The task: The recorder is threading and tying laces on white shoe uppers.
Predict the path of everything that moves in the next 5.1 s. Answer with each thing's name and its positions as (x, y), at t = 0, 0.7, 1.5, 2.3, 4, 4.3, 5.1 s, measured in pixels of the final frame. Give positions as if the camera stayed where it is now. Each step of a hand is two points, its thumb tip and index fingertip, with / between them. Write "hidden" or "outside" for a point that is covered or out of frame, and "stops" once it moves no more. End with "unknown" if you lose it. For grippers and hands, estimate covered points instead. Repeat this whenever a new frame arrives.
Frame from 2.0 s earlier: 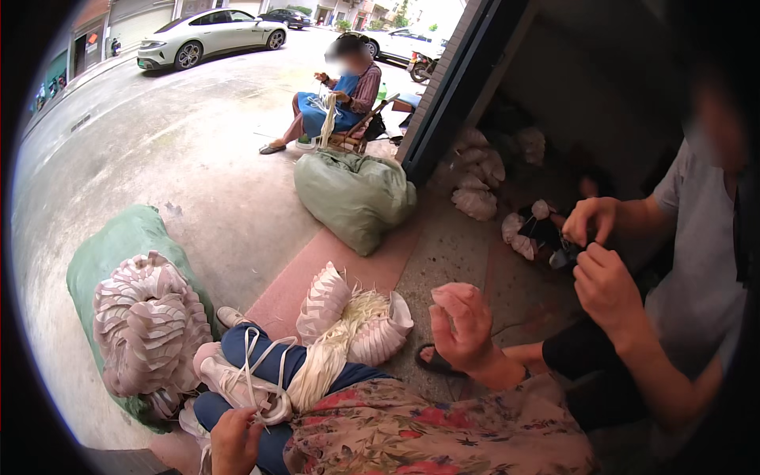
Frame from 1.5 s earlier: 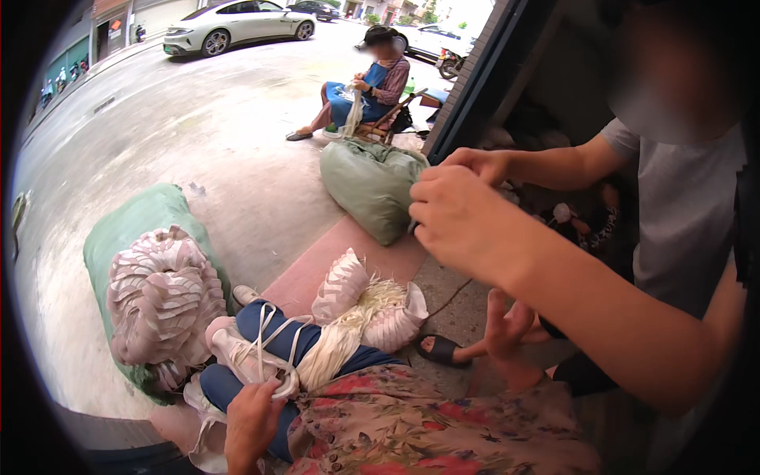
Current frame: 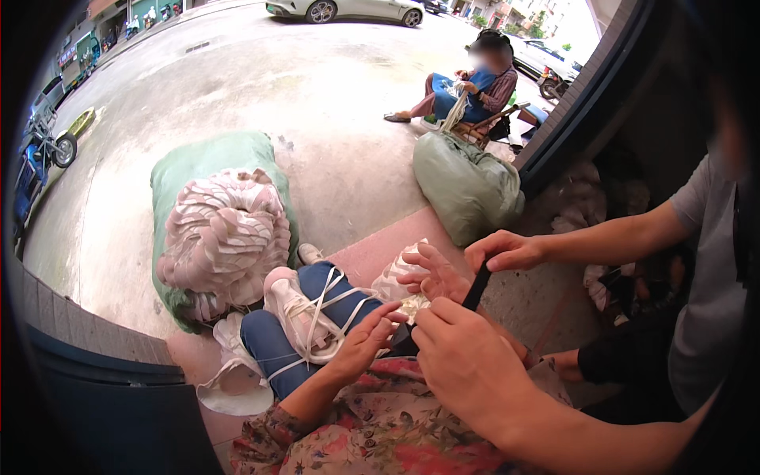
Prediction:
left hand: (387, 322)/(397, 306) (417, 338)/(424, 325) (413, 346)/(419, 345) (401, 350)/(406, 348) unknown
right hand: (444, 337)/(442, 327) (503, 331)/(497, 328) (405, 272)/(394, 272) (387, 317)/(375, 301) (386, 317)/(376, 303) (386, 323)/(373, 287) (371, 354)/(349, 328)

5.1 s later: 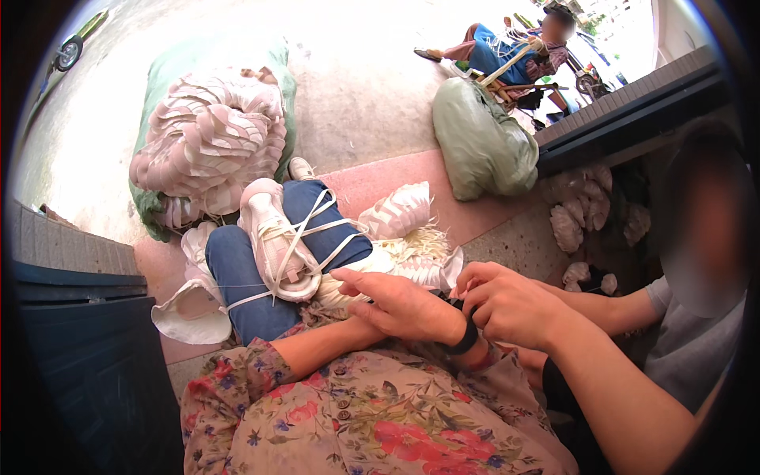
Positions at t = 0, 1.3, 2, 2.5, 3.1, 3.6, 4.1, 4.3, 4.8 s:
left hand: (409, 315)/(415, 311) (399, 299)/(411, 311) (395, 282)/(398, 272) (380, 278)/(381, 265) (315, 263)/(311, 248) (351, 262)/(348, 256) (306, 328)/(302, 320) (281, 312)/(283, 312) (275, 314)/(257, 294)
right hand: (354, 308)/(336, 270) (310, 360)/(300, 350) (291, 308)/(276, 302) (275, 261)/(260, 265) (286, 200)/(274, 200) (291, 197)/(284, 191) (323, 225)/(315, 225) (303, 296)/(286, 286) (289, 298)/(280, 293)

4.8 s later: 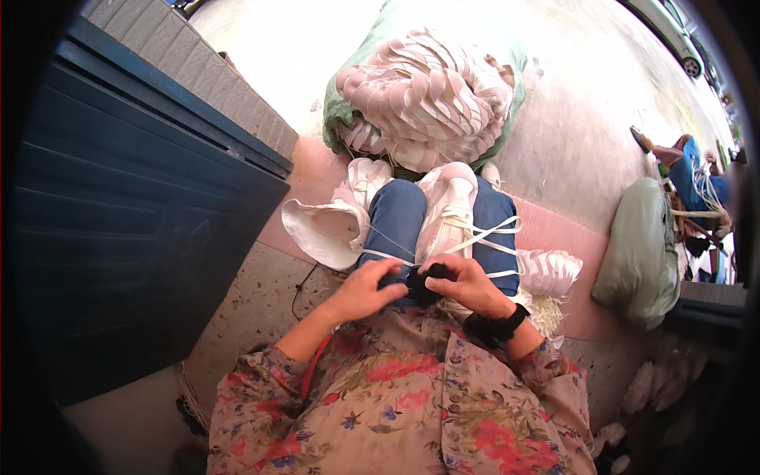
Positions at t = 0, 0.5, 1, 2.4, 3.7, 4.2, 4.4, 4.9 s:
black wrist camera with strap: (424, 283) (447, 256) (436, 253) (407, 262) (399, 250) (403, 245) (406, 243) (408, 241)
left hand: (402, 286)/(399, 259) (441, 283)/(433, 237) (429, 271)/(421, 237) (381, 264)/(378, 241) (412, 284)/(421, 276) (416, 264)/(423, 263) (416, 257)/(422, 260) (420, 254)/(430, 249)
right hand: (428, 284)/(423, 274) (471, 275)/(478, 225) (447, 273)/(453, 236) (422, 234)/(409, 243) (400, 257)/(407, 250) (407, 226)/(409, 244) (412, 220)/(408, 236) (416, 216)/(410, 235)

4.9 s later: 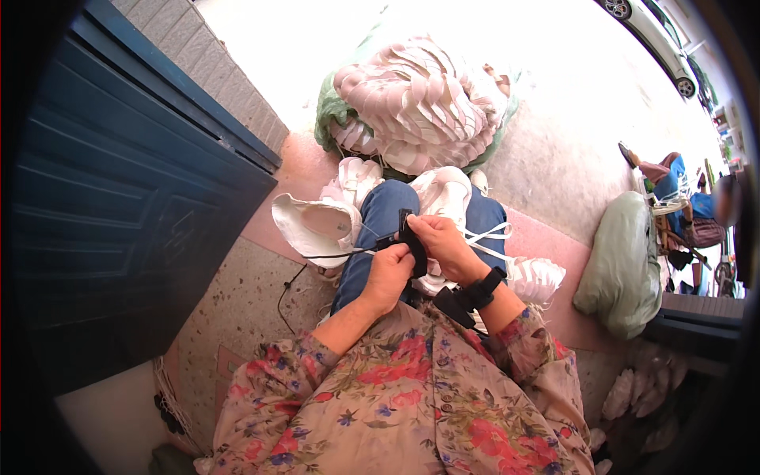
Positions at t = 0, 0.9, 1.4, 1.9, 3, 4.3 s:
black wrist camera with strap: (407, 242) (400, 254) (415, 253) (424, 249) (424, 231) (411, 249)
left hand: (414, 256)/(423, 252) (408, 271)/(424, 258) (405, 257)/(427, 231) (417, 247)/(448, 223) (433, 242)/(441, 198) (433, 227)/(428, 181)
right hand: (413, 218)/(405, 237) (395, 226)/(385, 239) (396, 217)/(390, 226) (404, 215)/(397, 226) (429, 247)/(428, 228) (421, 248)/(416, 226)

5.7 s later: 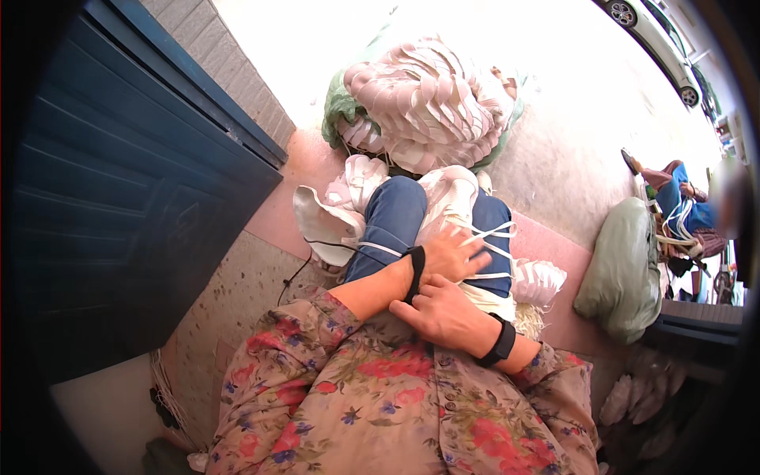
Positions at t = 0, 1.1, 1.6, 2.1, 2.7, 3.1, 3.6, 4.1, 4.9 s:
black wrist camera with strap: (414, 275) (419, 275) (413, 330) (416, 318) (404, 285) (394, 278) (395, 236) (398, 224) (388, 222)
left hand: (468, 272)/(487, 257) (464, 255)/(471, 240) (455, 344)/(460, 334) (478, 341)/(476, 333) (467, 259)/(471, 246) (457, 239)/(458, 227) (411, 143)/(411, 138) (434, 129)/(424, 104) (459, 152)/(467, 141)
right hand: (414, 318)/(399, 304) (442, 246)/(440, 226) (411, 302)/(395, 298) (399, 291)/(397, 278) (416, 264)/(414, 254) (416, 282)/(404, 273) (421, 251)/(422, 226) (408, 227)/(401, 215) (431, 237)/(425, 225)

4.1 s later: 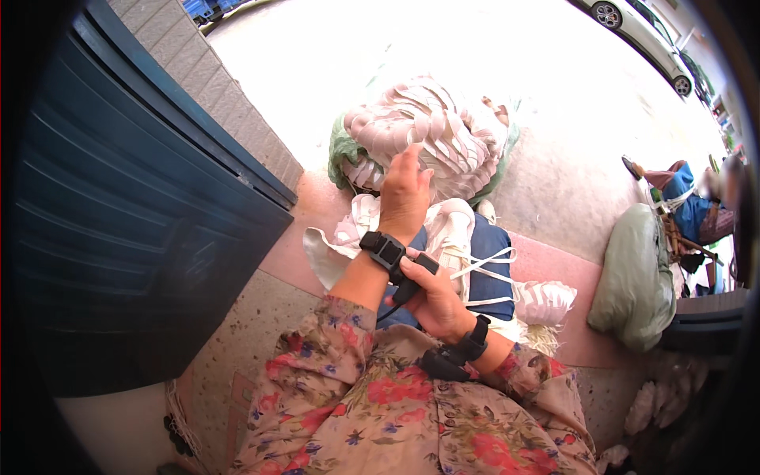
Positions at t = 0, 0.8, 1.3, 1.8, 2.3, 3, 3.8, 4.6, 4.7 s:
black wrist camera with strap: (398, 259) (391, 257) (395, 292) (399, 309) (396, 311) (385, 278) (336, 302) (393, 352) (393, 350)
left hand: (428, 168)/(416, 146) (453, 188)/(460, 177) (448, 254)/(442, 253) (463, 259)/(463, 253) (469, 272)/(470, 265) (402, 183)/(403, 179) (394, 210)/(399, 209) (486, 306)/(495, 303) (483, 307)/(494, 303)
right hand: (407, 261)/(401, 250) (429, 269)/(424, 258) (407, 292)/(401, 280) (393, 283)/(385, 272) (384, 278)/(377, 267) (388, 286)/(382, 282) (514, 216)/(497, 212) (492, 208)/(498, 196) (473, 217)/(476, 205)

